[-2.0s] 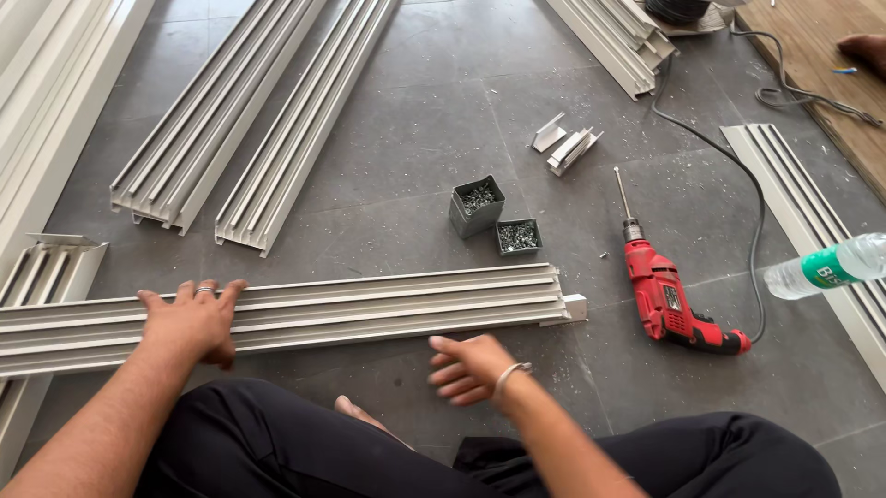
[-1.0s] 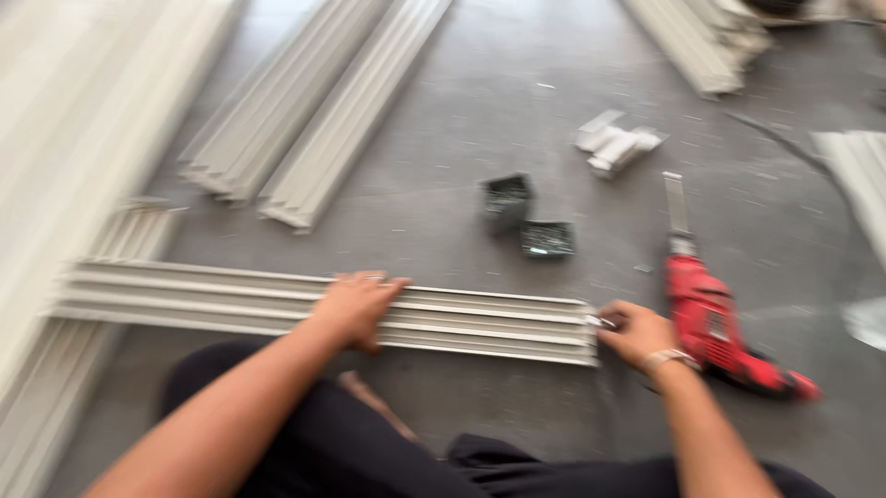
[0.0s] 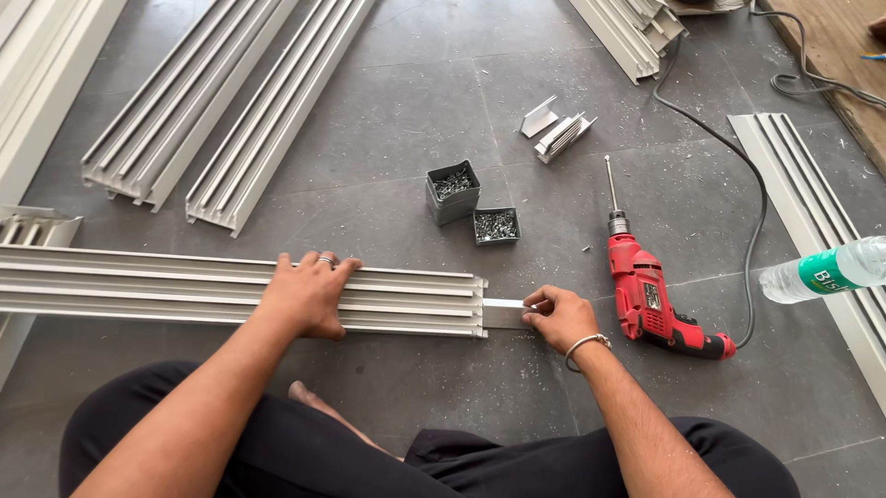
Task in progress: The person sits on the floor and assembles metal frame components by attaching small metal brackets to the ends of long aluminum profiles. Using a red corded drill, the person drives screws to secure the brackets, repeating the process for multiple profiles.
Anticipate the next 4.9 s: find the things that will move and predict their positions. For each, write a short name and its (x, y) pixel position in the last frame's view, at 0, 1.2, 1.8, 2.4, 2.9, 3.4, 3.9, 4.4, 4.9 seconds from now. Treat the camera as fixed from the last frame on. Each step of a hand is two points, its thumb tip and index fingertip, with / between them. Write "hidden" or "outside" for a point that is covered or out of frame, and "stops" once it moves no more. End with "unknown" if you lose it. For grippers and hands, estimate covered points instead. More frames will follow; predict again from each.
long ribbed aluminum profile: (238, 293) (279, 291) (279, 291) (279, 291) (279, 291) (279, 291) (279, 291) (279, 291) (267, 287)
stack of small metal brackets: (562, 137) (575, 125) (557, 130) (581, 263) (594, 254) stops
small metal angle bracket: hidden hidden hidden hidden (556, 264) (551, 290) (564, 305) (523, 266) (526, 262)
left hand: (335, 332)/(355, 259) (415, 250)/(396, 238) (422, 246)/(405, 230) (425, 272)/(409, 243) (453, 320)/(440, 254) (447, 341)/(447, 253) (443, 335)/(448, 257) stops
right hand: (528, 318)/(529, 304) (545, 163)/(567, 143) (538, 160)/(555, 131) (579, 230)/(589, 229) (546, 277)/(545, 261) (548, 292)/(576, 282) (571, 308)/(584, 301) (519, 276)/(532, 286) (521, 278)/(535, 286)

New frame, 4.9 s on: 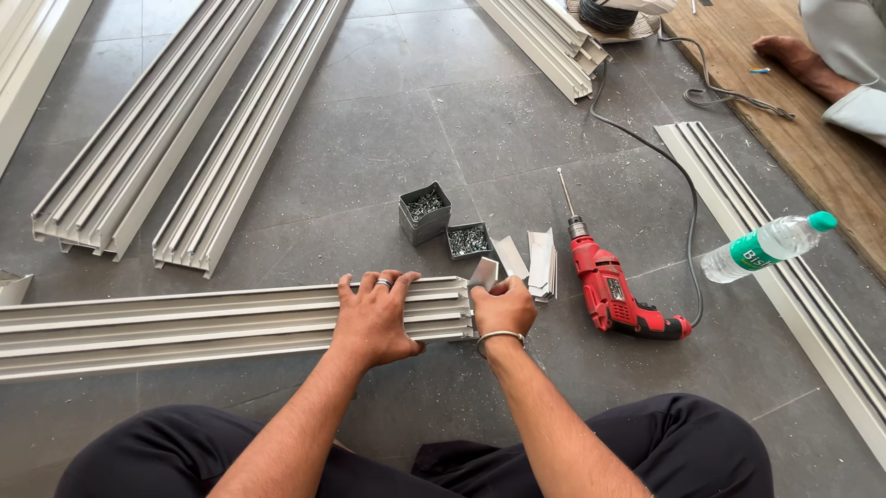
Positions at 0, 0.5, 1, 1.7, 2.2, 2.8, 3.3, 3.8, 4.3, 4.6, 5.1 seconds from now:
long ribbed aluminum profile: (233, 325) (236, 321) (233, 330) (237, 333) (251, 347) stops
small metal angle bracket: (483, 275) (481, 330) (473, 312) (462, 315) (461, 318) stops
left hand: (417, 350)/(411, 274) (414, 344)/(408, 268) (409, 354)/(407, 280) (409, 358)/(409, 284) (448, 368)/(431, 281) (464, 362)/(456, 294) (470, 370)/(450, 288) (464, 358)/(452, 292) (466, 360)/(453, 290) (466, 368)/(455, 288) (473, 364)/(455, 290)
right hand: (481, 291)/(494, 297) (489, 341)/(506, 339) (465, 315)/(488, 317) (456, 319)/(466, 311) (489, 324)/(484, 306) (477, 337)/(474, 318) (477, 336)/(464, 322) (479, 336)/(465, 320) (478, 335)/(464, 320) (474, 334)/(463, 324) (481, 269)/(477, 251)

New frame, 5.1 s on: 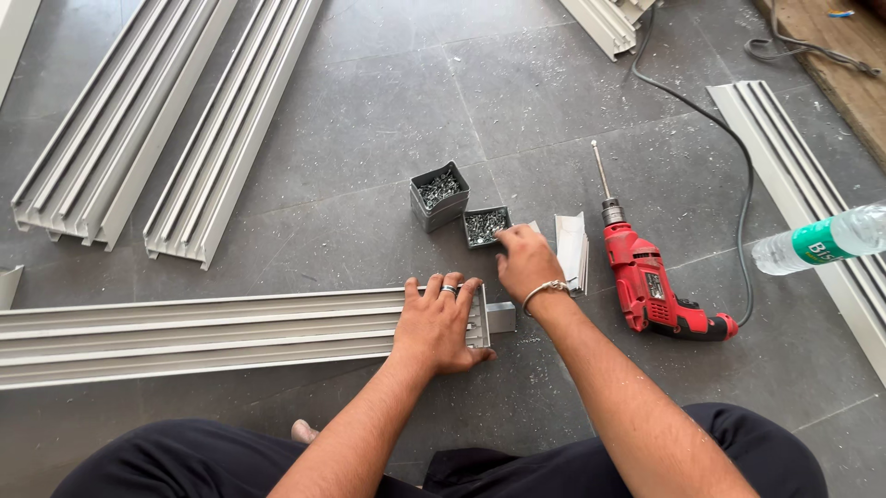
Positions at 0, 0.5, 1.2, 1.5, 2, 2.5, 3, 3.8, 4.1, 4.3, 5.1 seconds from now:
small metal angle bracket: (479, 317) (479, 319) (474, 318) (473, 321) (468, 318) (465, 322) (466, 322) (464, 311) (460, 311) (458, 314) (472, 315)
small tray of screws: (486, 227) (485, 250) stops
red corded drill: (641, 279) (641, 279) (641, 279) (646, 303) (649, 317) (649, 317) (649, 317) (657, 325) (658, 326) (662, 327) (779, 265)
small metal screw: hidden hidden (620, 205) (616, 212) (609, 225) (552, 192) (551, 193) (561, 186) (547, 190) (542, 196) (504, 213)
left hand: (490, 360)/(471, 279) (487, 359)/(472, 280) (486, 357)/(468, 279) (483, 360)/(468, 281) (481, 357)/(464, 277) (476, 360)/(461, 281) (476, 363)/(463, 282) (479, 350)/(460, 272) (476, 348)/(458, 272) (475, 350)/(456, 272) (490, 357)/(464, 263)
right hand: (499, 254)/(495, 233) (493, 256)/(496, 250) (599, 200)/(602, 195) (610, 250)/(617, 247) (619, 214)/(614, 211) (552, 188)/(548, 181) (555, 193)/(545, 180) (670, 396)/(643, 301) (671, 371)/(648, 312) (668, 364)/(645, 313) (799, 317)/(749, 237)

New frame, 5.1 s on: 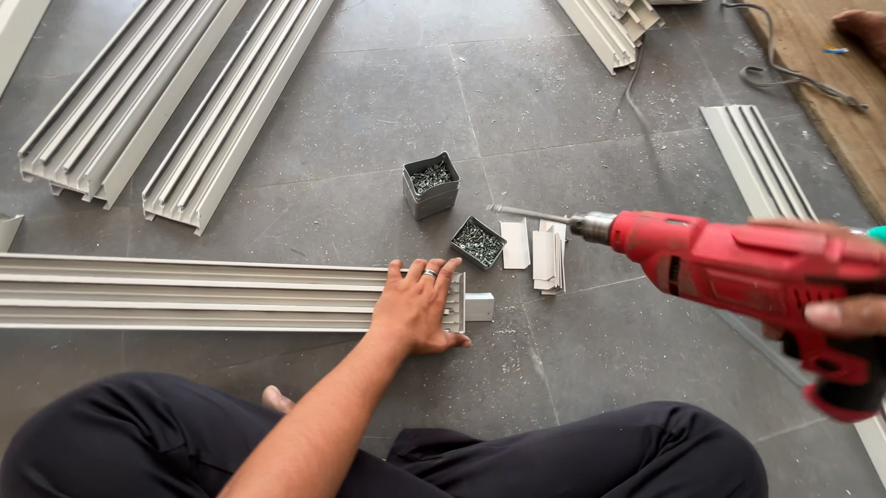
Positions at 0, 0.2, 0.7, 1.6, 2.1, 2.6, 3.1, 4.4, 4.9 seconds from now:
red corded drill: (741, 270) (718, 245) (594, 233) (489, 202) (490, 205) (467, 200) (482, 205) (477, 201) (484, 195)
left hand: (469, 347)/(452, 254) (473, 346)/(454, 254) (476, 341)/(466, 267) (472, 345)/(463, 270) (468, 344)/(461, 273) (467, 345)/(455, 276) stops
right hand: (762, 326)/(722, 248) (781, 277)/(725, 206) (654, 246)/(622, 201) (506, 238)/(519, 181) (522, 267)/(505, 205) (505, 255)/(496, 199) (499, 272)/(494, 213) (507, 272)/(489, 212) (517, 265)/(498, 209)

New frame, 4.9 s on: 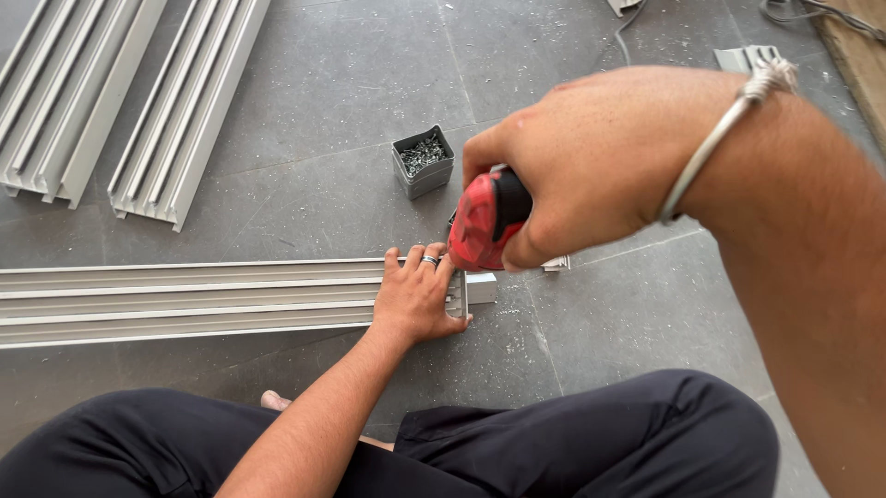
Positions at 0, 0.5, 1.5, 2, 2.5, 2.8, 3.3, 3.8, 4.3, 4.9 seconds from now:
red corded drill: (487, 219) (492, 230) (480, 224) (481, 209) (476, 220) (467, 232) (490, 271) (521, 238) (723, 252) (662, 217)
left hand: (463, 325)/(449, 254) (468, 319)/(454, 246) (469, 321)/(456, 250) (467, 321)/(454, 250) (466, 325)/(454, 254) (465, 325)/(449, 255) (453, 317)/(444, 258) (470, 322)/(455, 236) (461, 309)/(443, 238) (474, 230)/(462, 212)
right hand: (522, 267)/(498, 198) (526, 283)/(507, 211) (503, 272)/(502, 199) (498, 250)/(506, 190) (503, 272)/(497, 210) (501, 283)/(480, 226) (539, 304)/(491, 251) (558, 283)/(535, 214) (779, 257)/(738, 231) (713, 228)/(659, 207)

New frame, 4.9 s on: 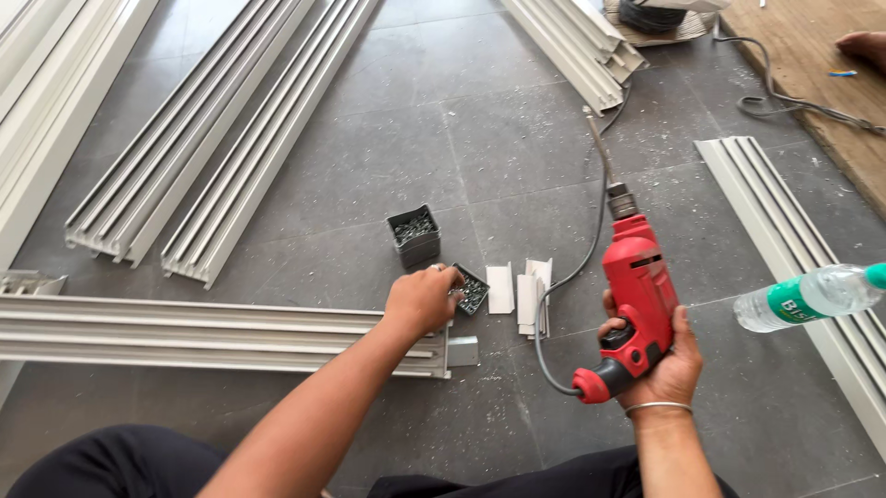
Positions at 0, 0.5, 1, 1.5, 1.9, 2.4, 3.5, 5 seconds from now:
small metal angle bracket: (440, 350) (440, 350) (440, 350) (440, 350) (440, 350) (440, 350) (448, 350) (452, 336)
red corded drill: (640, 293) (613, 293) (576, 316) (561, 319) (569, 329) (611, 348) (485, 329) (495, 318)
small metal screw: hidden hidden (399, 195) (376, 220) (377, 234) (435, 316) hidden hidden
left hand: (466, 303)/(457, 286) (463, 288)/(463, 283) (385, 200)/(395, 201) (367, 216)/(381, 217) (369, 229)/(382, 232) (429, 311)/(436, 315) (442, 374)/(455, 349) (463, 374)/(449, 297)
right hand: (687, 304)/(638, 284) (660, 301)/(616, 280) (614, 314)/(576, 309) (599, 321)/(568, 307) (600, 353)/(573, 307) (631, 416)/(609, 305) (501, 375)/(507, 298) (507, 368)/(513, 287)

